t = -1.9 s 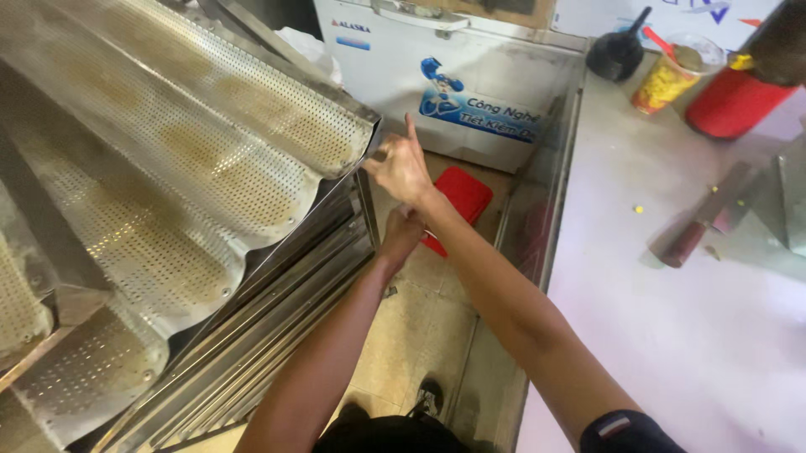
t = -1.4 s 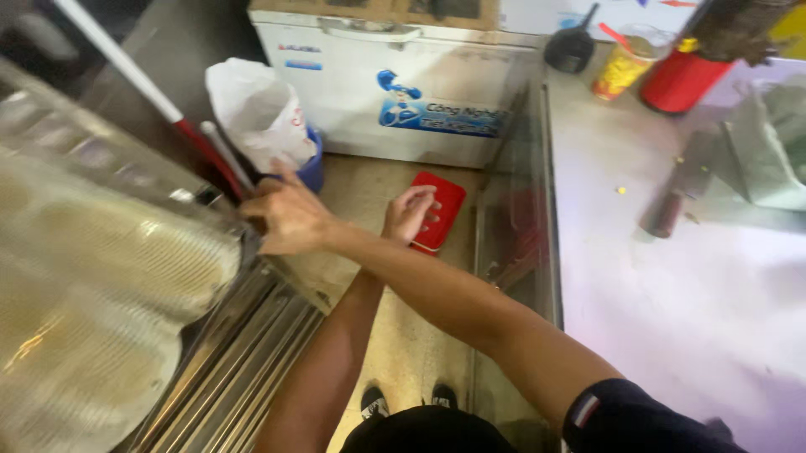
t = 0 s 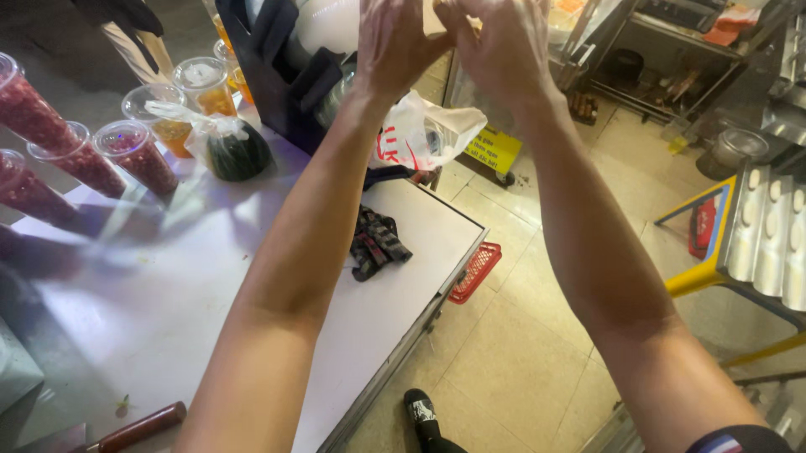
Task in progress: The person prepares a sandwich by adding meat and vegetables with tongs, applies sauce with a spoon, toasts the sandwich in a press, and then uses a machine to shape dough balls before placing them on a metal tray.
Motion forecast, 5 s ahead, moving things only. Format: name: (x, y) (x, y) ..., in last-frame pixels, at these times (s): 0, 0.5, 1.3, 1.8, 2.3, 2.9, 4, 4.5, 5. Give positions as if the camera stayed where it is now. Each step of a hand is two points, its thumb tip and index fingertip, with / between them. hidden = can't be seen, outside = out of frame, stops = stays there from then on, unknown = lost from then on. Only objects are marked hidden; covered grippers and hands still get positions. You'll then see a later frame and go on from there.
stack of clear plastic cups: hidden (539, 139) outside outside outside outside outside outside outside
right hand: (444, 4)/(454, 4) (592, 143)/(569, 142) outside outside outside outside outside outside outside

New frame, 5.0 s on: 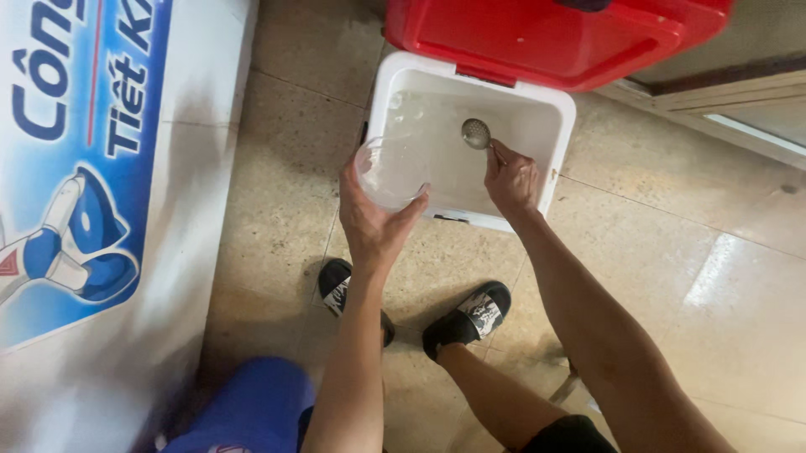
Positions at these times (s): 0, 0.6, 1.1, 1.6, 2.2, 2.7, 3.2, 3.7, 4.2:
stack of clear plastic cups: (390, 175) (404, 184) (450, 174) (383, 177) (456, 177) (385, 178) (399, 176) (468, 185) (562, 238)
clear plastic cup: (390, 174) (404, 182) (450, 171) (383, 175) (456, 175) (385, 177) (399, 175) (468, 183) (569, 233)
perforated metal ladle: (486, 142) (489, 153) (554, 146) (463, 155) (528, 206) (481, 139) (511, 151) (590, 160) hidden
left hand: (427, 193)/(364, 151) (435, 203)/(381, 160) (488, 193)/(422, 143) (424, 193)/(356, 152) (490, 200)/(430, 143) (427, 198)/(352, 155) (438, 199)/(375, 151) (500, 208)/(441, 151) (624, 299)/(512, 157)
right hand: (490, 148)/(491, 140) (534, 153)/(524, 148) (569, 198)/(572, 182) (486, 151)/(483, 150) (554, 260)/(557, 244) (485, 142)/(488, 135) (548, 157)/(540, 150) (648, 202)/(635, 183) (585, 309)/(668, 136)

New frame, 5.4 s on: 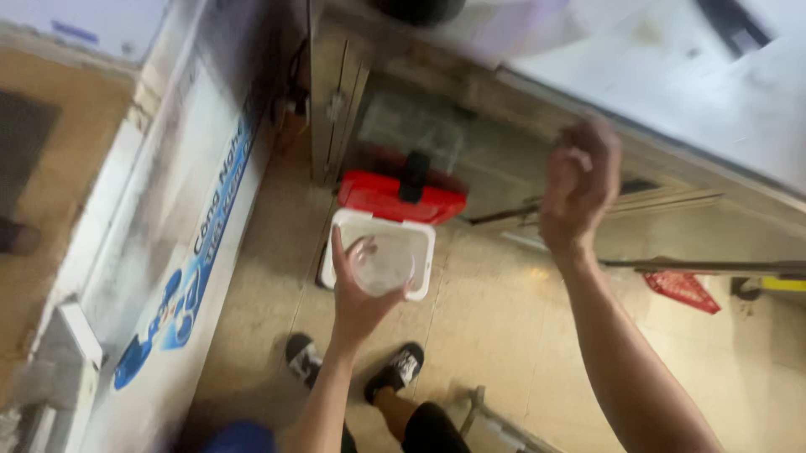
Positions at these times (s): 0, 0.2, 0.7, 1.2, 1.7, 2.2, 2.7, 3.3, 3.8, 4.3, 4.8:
stack of clear plastic cups: (380, 264) (337, 270) (318, 270) (328, 272) (363, 267) (336, 270) (337, 274) (354, 268) (316, 274) (340, 273) (379, 268)
perforated metal ladle: hidden (369, 262) (372, 260) (353, 263) (378, 260) (375, 252) (365, 264) (384, 255) (347, 262) (371, 265) (391, 268)
left hand: (408, 287)/(335, 228) (359, 278)/(309, 251) (335, 276)/(302, 260) (343, 278)/(317, 262) (372, 277)/(349, 259) (351, 277)/(327, 260) (352, 282)/(328, 265) (369, 273)/(342, 256) (333, 279)/(306, 266) (353, 281)/(331, 263) (391, 278)/(369, 256)
right hand: (566, 150)/(575, 121) (399, 246)/(399, 242) (392, 268)/(394, 270) (366, 269)/(367, 268) (403, 275)/(402, 272) (385, 262)/(387, 264) (387, 270)/(387, 270) (408, 276)/(407, 272) (363, 268)/(364, 270) (396, 270)/(397, 271) (420, 286)/(417, 278)

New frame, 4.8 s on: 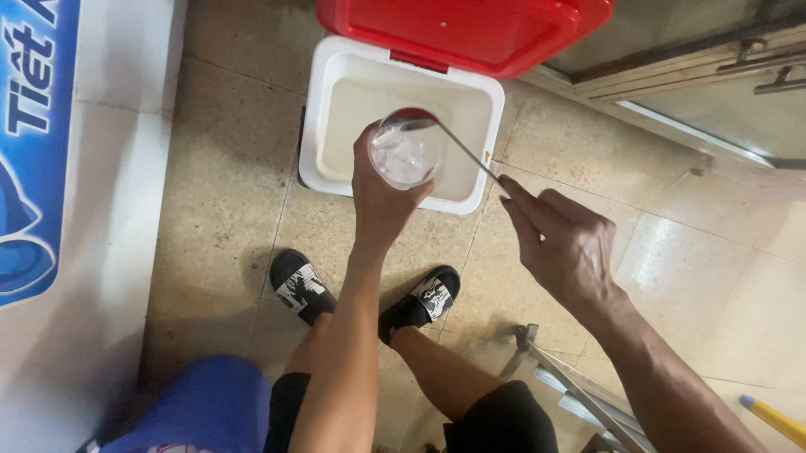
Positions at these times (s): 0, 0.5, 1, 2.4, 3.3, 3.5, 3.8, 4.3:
stack of clear plastic cups: (405, 152) (364, 166) hidden hidden hidden hidden hidden hidden
red cooler lid: (463, 30) (463, 30) outside (413, 102) (413, 102) hidden hidden hidden
perforated metal ladle: (463, 151) (419, 140) hidden hidden hidden hidden hidden hidden
left hand: (434, 177)/(382, 123) (407, 199)/(339, 132) unknown
right hand: (512, 204)/(508, 182) (450, 143)/(449, 128) outside unknown

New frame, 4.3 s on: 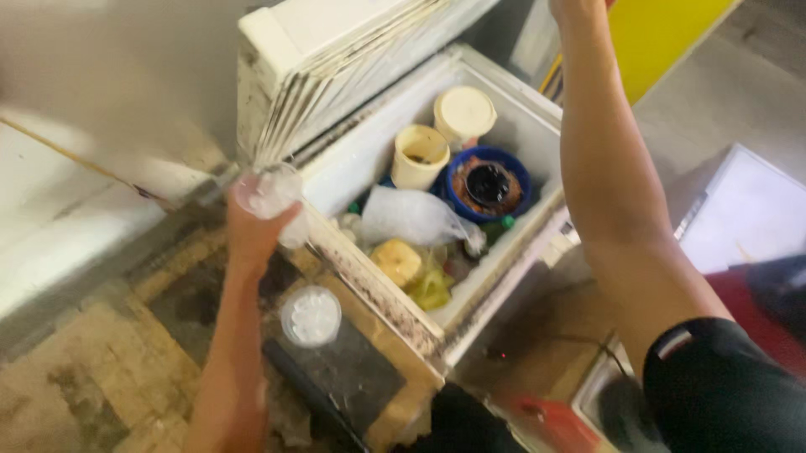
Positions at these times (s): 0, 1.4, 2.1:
stack of clear plastic cups: (270, 194) (470, 136) (480, 142)
metal spoon: hidden (510, 154) (506, 176)
left hand: (298, 208)/(257, 179) (483, 148)/(463, 125) (491, 152)/(472, 133)
right hand: (592, 35)/(604, 26) (509, 156)/(511, 157) (522, 170)/(519, 172)

